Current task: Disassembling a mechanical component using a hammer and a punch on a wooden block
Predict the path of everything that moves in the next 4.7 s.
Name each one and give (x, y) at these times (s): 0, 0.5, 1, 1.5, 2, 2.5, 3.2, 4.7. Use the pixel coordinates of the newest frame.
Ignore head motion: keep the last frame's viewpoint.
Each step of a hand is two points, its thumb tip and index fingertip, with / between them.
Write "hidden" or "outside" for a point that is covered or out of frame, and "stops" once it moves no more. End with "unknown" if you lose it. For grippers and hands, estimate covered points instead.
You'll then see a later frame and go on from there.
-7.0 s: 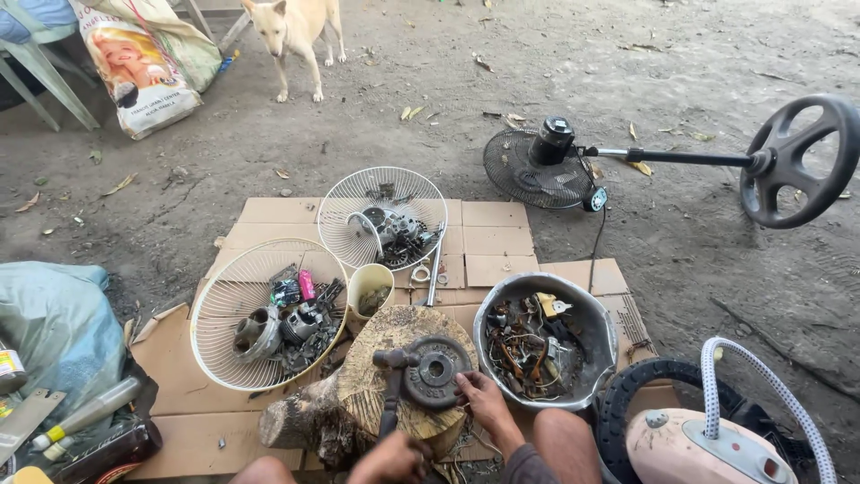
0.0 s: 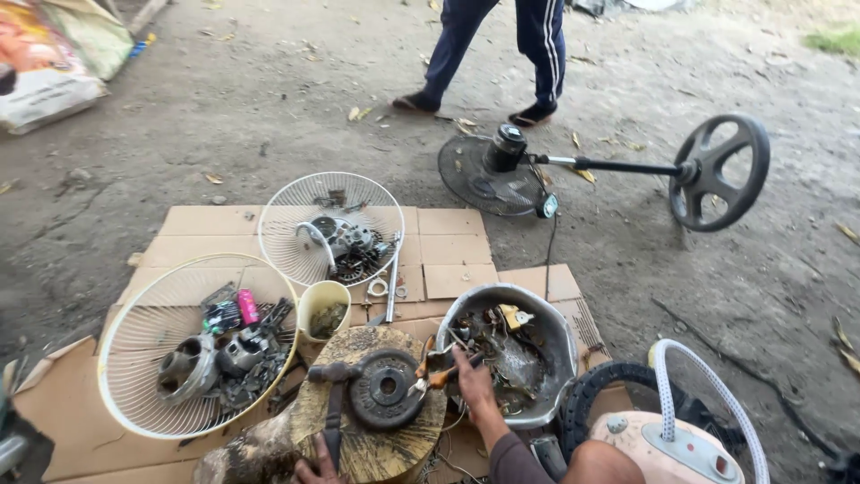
orange-handled pliers: (430, 372) (378, 434) (302, 446) (319, 447) (358, 448) (359, 445) (351, 460) (351, 460)
silver valve fitting with rusty pipe stub: hidden hidden (412, 414) (426, 432) (436, 443) (415, 443) (370, 436) (349, 447)
dark metal gripping tool: (450, 360) (433, 413) (428, 427) (403, 411) (410, 412) (395, 415) (395, 398) (416, 399)
left hand: (350, 469)/(320, 431) (377, 446)/(386, 437) (306, 448)/(318, 449) (313, 458)/(314, 458) (340, 457)/(335, 439) (357, 441)/(352, 425) (356, 449)/(362, 431) (350, 471)/(350, 441)
right hand: (457, 351)/(471, 380) (414, 399)/(418, 422) (418, 432)/(428, 436) (416, 415)/(418, 418) (427, 418)/(416, 401) (406, 418)/(403, 407) (403, 409)/(400, 389) (410, 403)/(418, 385)

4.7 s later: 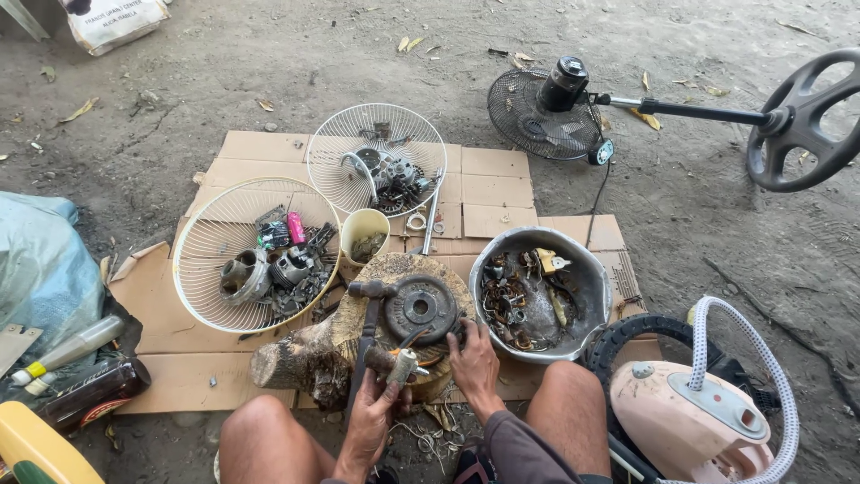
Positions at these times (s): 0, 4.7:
silver valve fitting with rusty pipe stub: (395, 366) (427, 377)
left hand: (396, 385)/(396, 361) (409, 371)/(418, 365)

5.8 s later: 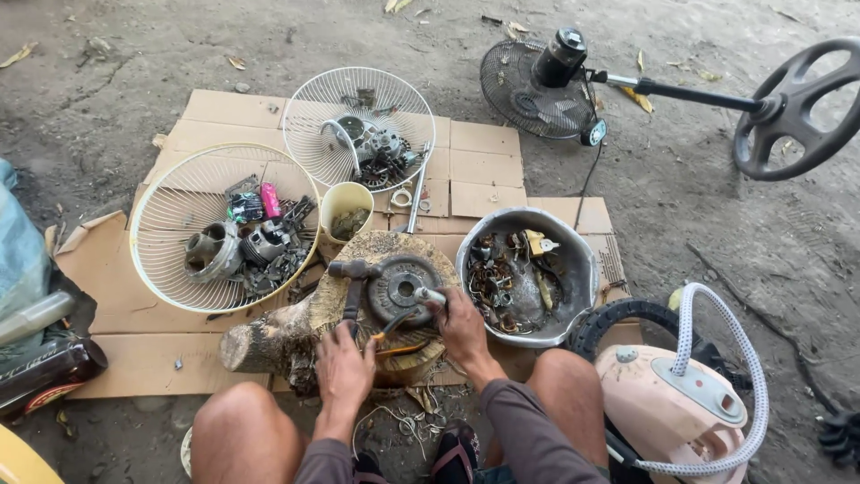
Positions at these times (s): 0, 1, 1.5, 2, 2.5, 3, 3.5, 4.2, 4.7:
ball-peen hammer with dark handle: (352, 304) (352, 304) (352, 304) (352, 304) (348, 311) (349, 319) (351, 317) (396, 320) (394, 317)
orange-handled pliers: (395, 340) (406, 376) (420, 436) (413, 351) (423, 362) stops
left hand: (375, 344)/(350, 326) (385, 399)/(381, 391) (395, 436)/(388, 435) (372, 357)/(376, 341) (350, 360)/(328, 324) (351, 364)/(333, 354) (356, 362)/(332, 338) (400, 360)/(390, 359) (394, 353)/(392, 358)
right hand: (431, 303)/(428, 298) (431, 314)/(421, 301) (421, 326)/(434, 296) (422, 310)/(437, 292) (422, 320)/(434, 291) (421, 310)/(436, 289) (422, 310)/(434, 289) (421, 319)/(429, 280) (421, 313)/(432, 278)

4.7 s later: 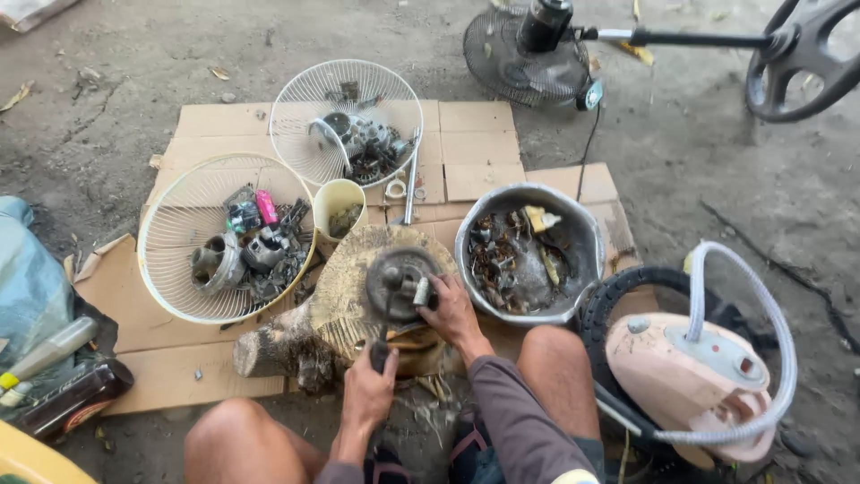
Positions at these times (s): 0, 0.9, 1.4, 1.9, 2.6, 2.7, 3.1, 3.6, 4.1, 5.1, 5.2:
ball-peen hammer with dark handle: (384, 323) (356, 346) (342, 343) (344, 340) (379, 342) (380, 341) (384, 338) (396, 330) (382, 327) (389, 344) (393, 341)
silver valve fitting with rusty pipe stub: (419, 290) (429, 296) (415, 324) (412, 315) (414, 318) (415, 317) (418, 316) (422, 320) (413, 311) (421, 314) (422, 316)
round iron weight plate: (402, 284) (412, 299) (397, 319) (401, 313) stops
left hand: (395, 357)/(396, 362) (367, 375)/(363, 389) (351, 374)/(352, 389) (355, 373)/(356, 381) (382, 376)/(376, 378) (382, 377)/(377, 378) (388, 376)/(379, 366) (397, 365)/(388, 350) (391, 364)/(388, 355) (391, 379)/(389, 380) (396, 374)/(393, 369)
right hand: (424, 314)/(431, 278) (428, 319)/(437, 278) (420, 346)/(426, 309) (417, 335)/(421, 299) (413, 337)/(423, 304) (414, 337)/(424, 305) (421, 333)/(425, 301) stops

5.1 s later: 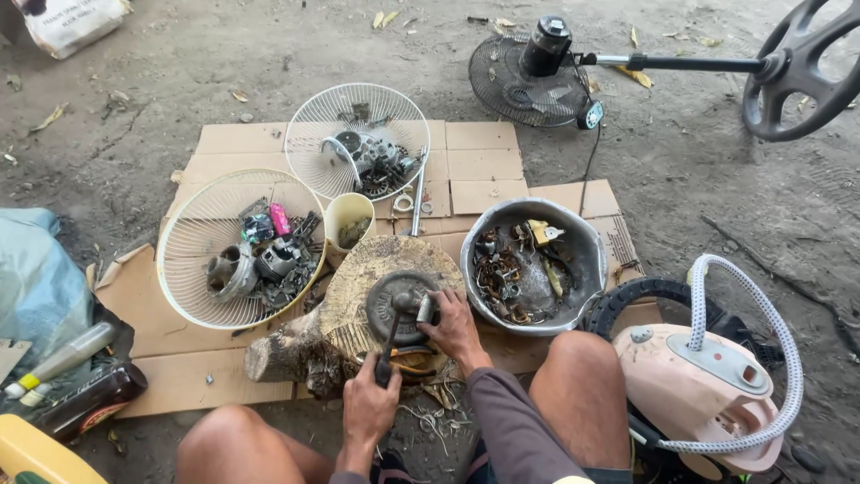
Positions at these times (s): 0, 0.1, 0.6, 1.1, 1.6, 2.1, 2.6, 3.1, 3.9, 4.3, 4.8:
ball-peen hammer with dark handle: (392, 336) (395, 333) (384, 344) (381, 346) (384, 348) (376, 359) (379, 341) (391, 329) (347, 305) (399, 333) (342, 389)
left hand: (394, 371)/(392, 372) (399, 365)/(395, 361) (386, 381)/(385, 382) (385, 382)/(385, 392) (386, 383)/(384, 393) (406, 359)/(398, 332) (386, 372)/(387, 378) (402, 359)/(399, 365) (378, 349)/(374, 349) (399, 358)/(396, 347) (398, 357)/(390, 332)
right hand: (423, 329)/(431, 295) (424, 329)/(431, 296) (424, 317)/(431, 293) (430, 312)/(438, 284) (422, 332)/(436, 291) stops

